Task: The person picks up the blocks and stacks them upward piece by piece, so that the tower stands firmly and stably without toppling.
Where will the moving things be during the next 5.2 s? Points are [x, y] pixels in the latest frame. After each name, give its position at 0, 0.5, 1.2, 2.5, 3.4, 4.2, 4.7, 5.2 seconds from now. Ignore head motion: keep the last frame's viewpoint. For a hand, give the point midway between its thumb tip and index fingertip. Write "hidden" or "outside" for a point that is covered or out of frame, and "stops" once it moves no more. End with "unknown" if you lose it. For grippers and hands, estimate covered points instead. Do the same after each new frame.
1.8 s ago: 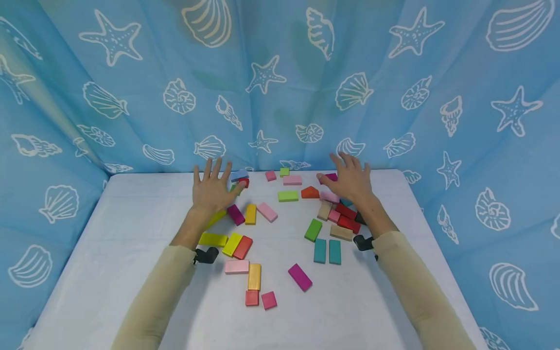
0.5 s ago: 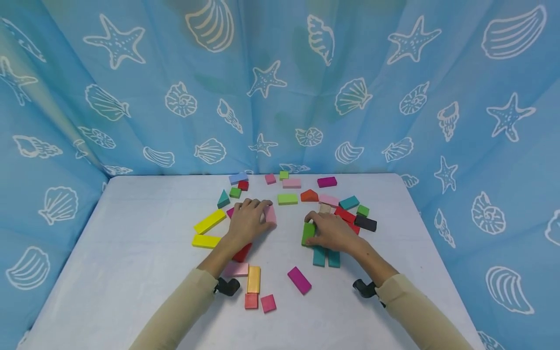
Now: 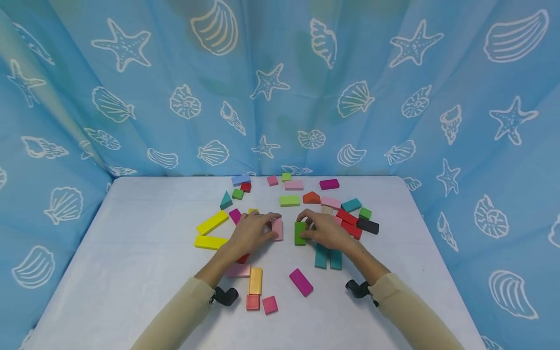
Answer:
yellow-orange rectangular block: [253, 211] [253, 211] [253, 211] [253, 211] [253, 218] [252, 219] [259, 225] [269, 231]
tan wooden block: [327, 210] [327, 210] [327, 210] [327, 210] [325, 216] [325, 216] [319, 219] [306, 231]
left hand: [284, 224] [286, 228] [285, 228] [285, 227] [259, 214] [259, 215] [265, 221] [275, 227]
right hand: [302, 226] [294, 227] [294, 226] [294, 227] [330, 212] [326, 212] [320, 211] [308, 223]

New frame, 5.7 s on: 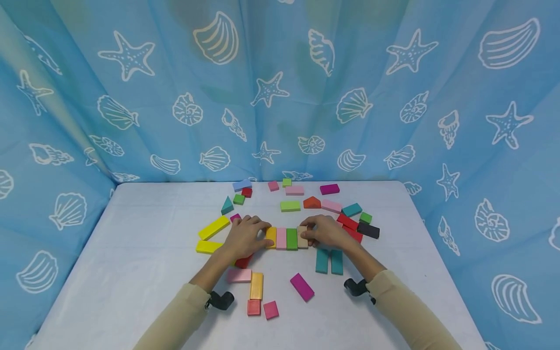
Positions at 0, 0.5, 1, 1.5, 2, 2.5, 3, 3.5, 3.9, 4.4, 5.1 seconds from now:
light pink rectangular block: [332, 206] [332, 206] [332, 206] [332, 206] [327, 208] [292, 215] [276, 223] stops
lime green rectangular block: [291, 206] [291, 206] [291, 206] [291, 206] [291, 206] [291, 206] [291, 206] [291, 206] [291, 206] [287, 207] [297, 220]
right hand: [304, 230] [304, 231] [304, 231] [324, 206] [333, 207] [300, 209] [284, 218] [283, 217] [288, 205] [293, 206] [301, 215]

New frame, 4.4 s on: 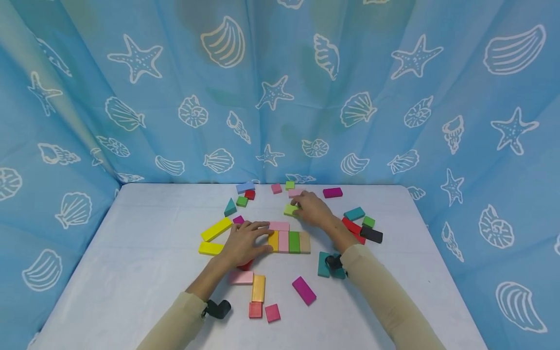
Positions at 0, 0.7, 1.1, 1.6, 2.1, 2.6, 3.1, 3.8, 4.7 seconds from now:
lime green rectangular block: [291, 209] [300, 223] stops
red rectangular block: hidden hidden hidden hidden hidden hidden [348, 224] [340, 217] [282, 264]
right hand: [296, 209] [304, 218] [302, 222] [302, 223] [315, 215] [340, 221] [351, 223] [343, 219] [287, 260]

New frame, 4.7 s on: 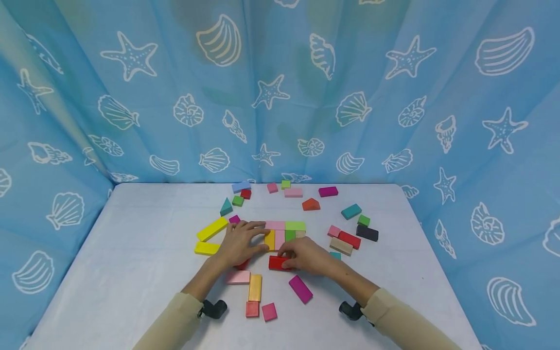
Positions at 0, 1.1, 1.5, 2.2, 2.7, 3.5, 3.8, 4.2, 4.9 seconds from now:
red rectangular block: [349, 239] [349, 239] [349, 239] [348, 239] [348, 238] [314, 237] [299, 258] stops
right hand: [284, 259] [283, 255] [283, 255] [329, 233] [353, 240] [319, 235] [303, 254] stops

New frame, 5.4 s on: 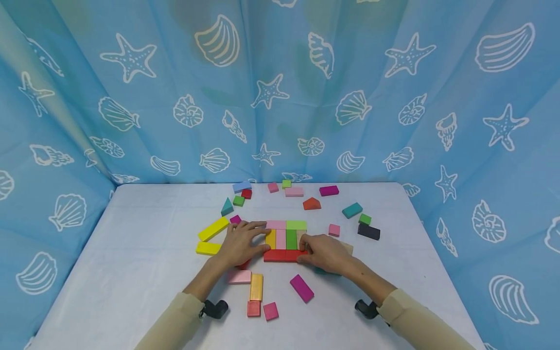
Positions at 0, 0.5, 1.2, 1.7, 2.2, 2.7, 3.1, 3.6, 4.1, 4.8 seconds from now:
teal rectangular block: [321, 265] [321, 265] [320, 263] [319, 269] [308, 263] [284, 237] [277, 237] stops
right hand: [303, 253] [312, 248] [324, 257] [321, 264] [310, 251] [289, 228] [283, 227] [283, 228] [283, 228] [290, 225]

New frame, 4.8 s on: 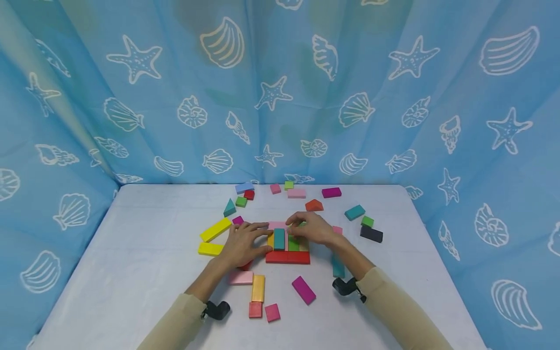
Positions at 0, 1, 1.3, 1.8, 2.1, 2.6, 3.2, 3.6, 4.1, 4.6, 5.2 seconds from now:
teal rectangular block: [338, 267] [335, 265] [329, 266] [328, 269] [325, 268] [303, 238] stops
right hand: [292, 226] [334, 259] [329, 259] [326, 265] [323, 258] [305, 228] [302, 228] [302, 229] [302, 230] [303, 231] [307, 226]

